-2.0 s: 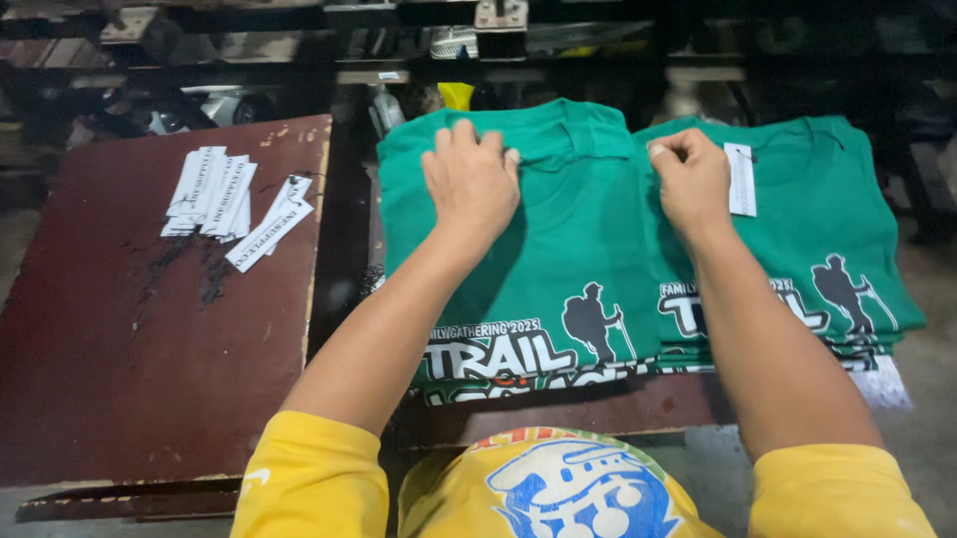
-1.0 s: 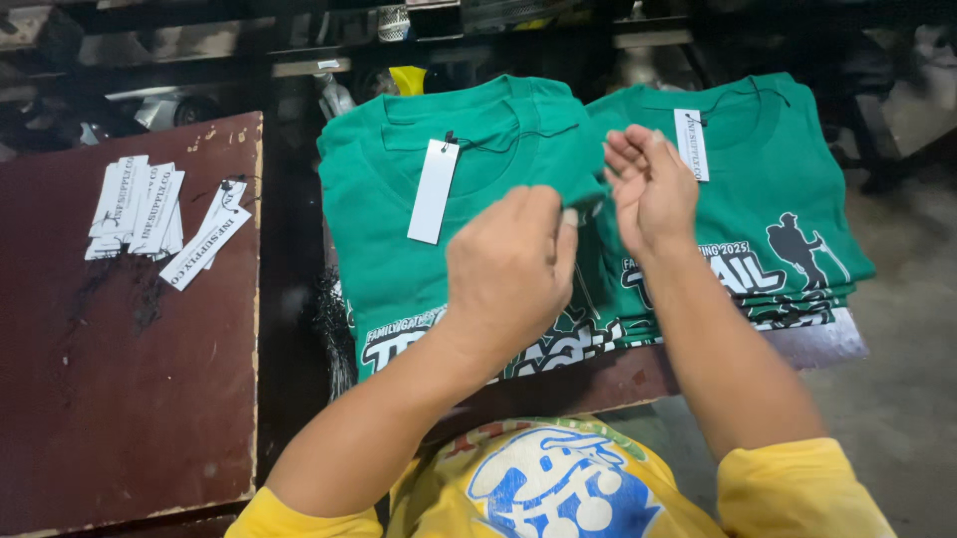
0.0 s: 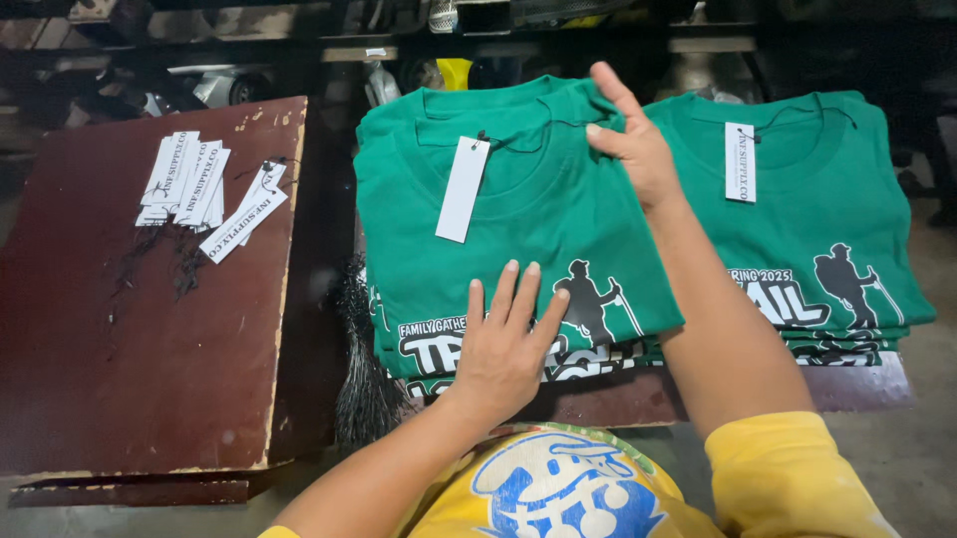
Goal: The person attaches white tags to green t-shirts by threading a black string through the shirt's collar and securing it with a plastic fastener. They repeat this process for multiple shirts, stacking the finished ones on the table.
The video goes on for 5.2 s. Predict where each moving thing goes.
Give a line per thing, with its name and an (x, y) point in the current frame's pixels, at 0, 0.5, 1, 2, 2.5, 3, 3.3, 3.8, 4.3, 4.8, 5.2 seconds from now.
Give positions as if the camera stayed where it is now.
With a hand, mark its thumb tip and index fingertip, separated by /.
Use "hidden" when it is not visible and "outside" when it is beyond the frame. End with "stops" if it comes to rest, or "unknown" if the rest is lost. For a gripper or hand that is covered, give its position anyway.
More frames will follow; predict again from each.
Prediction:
folded green t-shirt with white tag: (516, 239) (651, 190) (813, 192) (793, 200) (755, 200) (571, 251) stops
white hang tag with black string: (242, 224) (242, 224) (242, 224) (242, 224) (242, 224) (242, 224) (242, 224) (223, 215) (262, 205) stops
left hand: (534, 332)/(563, 294) (634, 314)/(671, 266) (807, 288)/(833, 252) (754, 95)/(745, 92) (643, 76)/(622, 56) (395, 190)/(368, 154) (349, 195)/(316, 165) (242, 227)/(211, 222) (279, 220)/(253, 222) (255, 213)/(244, 195) (246, 208)/(246, 195)
right hand: (586, 129)/(597, 72) (708, 98)/(721, 39) (872, 121)/(885, 79) (782, 172)/(804, 136) (740, 167)/(751, 132) (637, 114)/(650, 67) (417, 145)/(404, 99) (291, 210)/(260, 178) (282, 194)/(260, 168) (290, 195)/(269, 175) (292, 196)/(265, 161)

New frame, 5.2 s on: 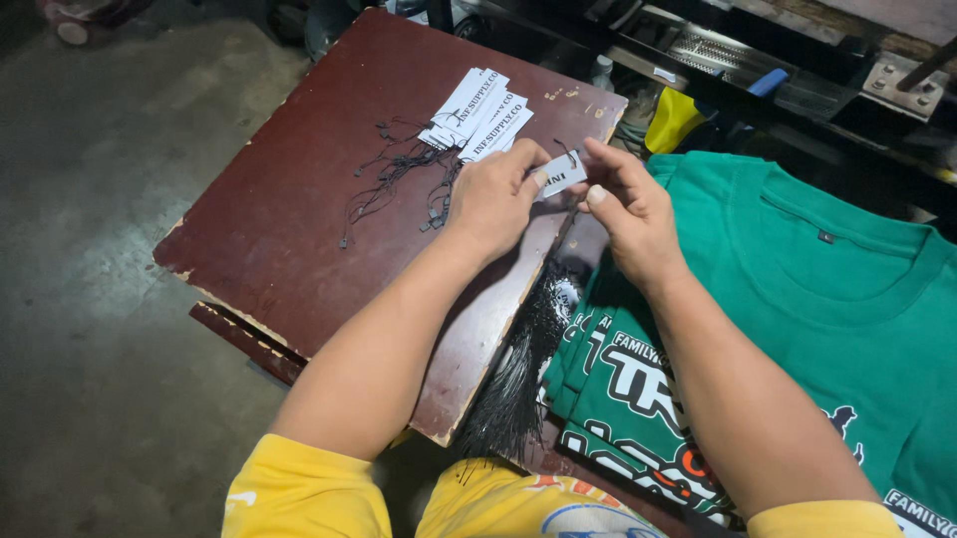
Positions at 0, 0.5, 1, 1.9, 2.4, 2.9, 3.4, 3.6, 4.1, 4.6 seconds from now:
white hang tag with black string: (550, 178) (554, 183) (557, 199) (559, 173) (637, 191) (759, 263) (725, 296) (719, 305) (737, 280) (726, 290)
left hand: (540, 178)/(547, 165) (546, 184)/(560, 169) (570, 212)/(568, 186) (561, 183)/(548, 180) (656, 201)/(648, 203) (778, 245)/(770, 253) (783, 259)/(798, 257) (788, 264)/(800, 265) (796, 225)/(795, 194) (799, 279)/(789, 272)
right hand: (591, 191)/(588, 145) (586, 189)/(590, 146) (569, 194)/(565, 179) (599, 177)/(594, 180) (749, 209)/(732, 213) (905, 319)/(886, 298) (900, 298)/(904, 275) (896, 300)/(891, 278) (905, 274)/(905, 248) (890, 295)/(877, 276)

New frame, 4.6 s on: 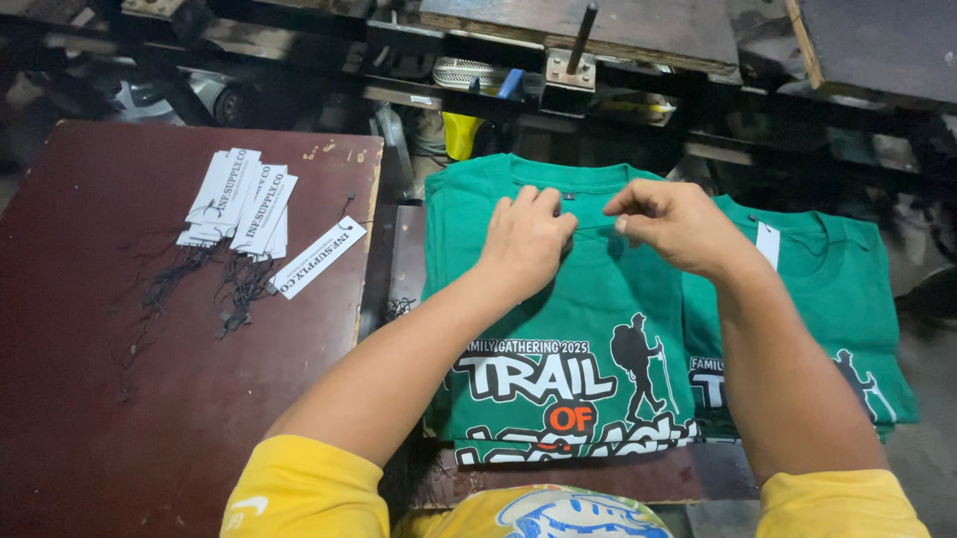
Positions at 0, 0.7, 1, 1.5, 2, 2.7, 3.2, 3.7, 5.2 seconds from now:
white hang tag with black string: (534, 264) (525, 281) (518, 290) (520, 288) (527, 282) stops
left hand: (569, 237)/(559, 235) (550, 209)/(543, 211) (574, 214)/(571, 172) (571, 221)/(569, 202) (563, 218)/(561, 218) (566, 219)/(568, 204) (566, 207)/(548, 220) (566, 218)/(558, 217) (561, 195)/(557, 197)
right hand: (623, 226)/(610, 215) (606, 213)/(599, 204) (591, 210)/(588, 196) (576, 210)/(573, 198) (577, 210)/(573, 202) (571, 208)/(575, 175) (567, 216)/(566, 174) (571, 213)/(577, 161) (576, 184)/(591, 182)

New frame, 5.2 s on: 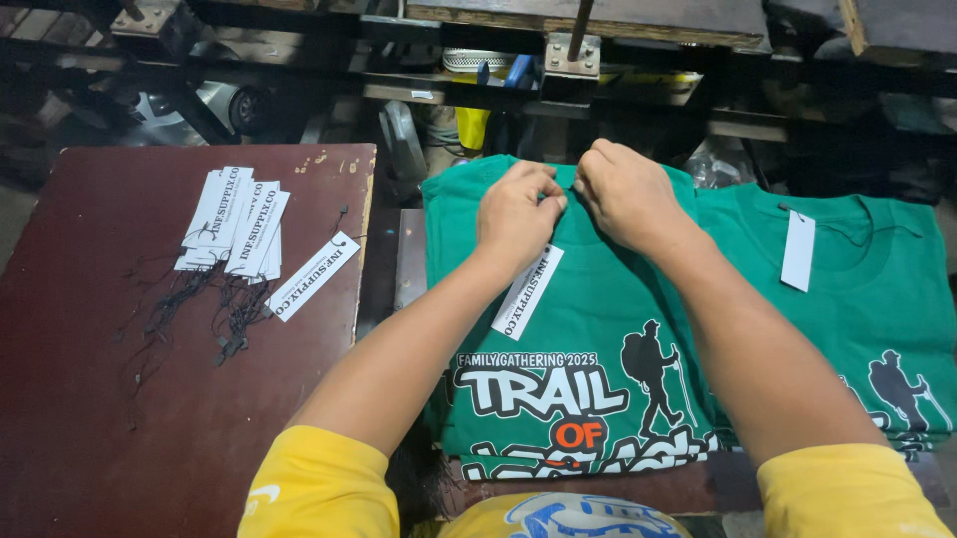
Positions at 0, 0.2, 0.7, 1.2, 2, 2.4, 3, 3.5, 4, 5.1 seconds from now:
right hand: (579, 183)/(595, 181) (579, 180)/(594, 176) (581, 199)/(587, 190) (585, 193)/(591, 195) stops

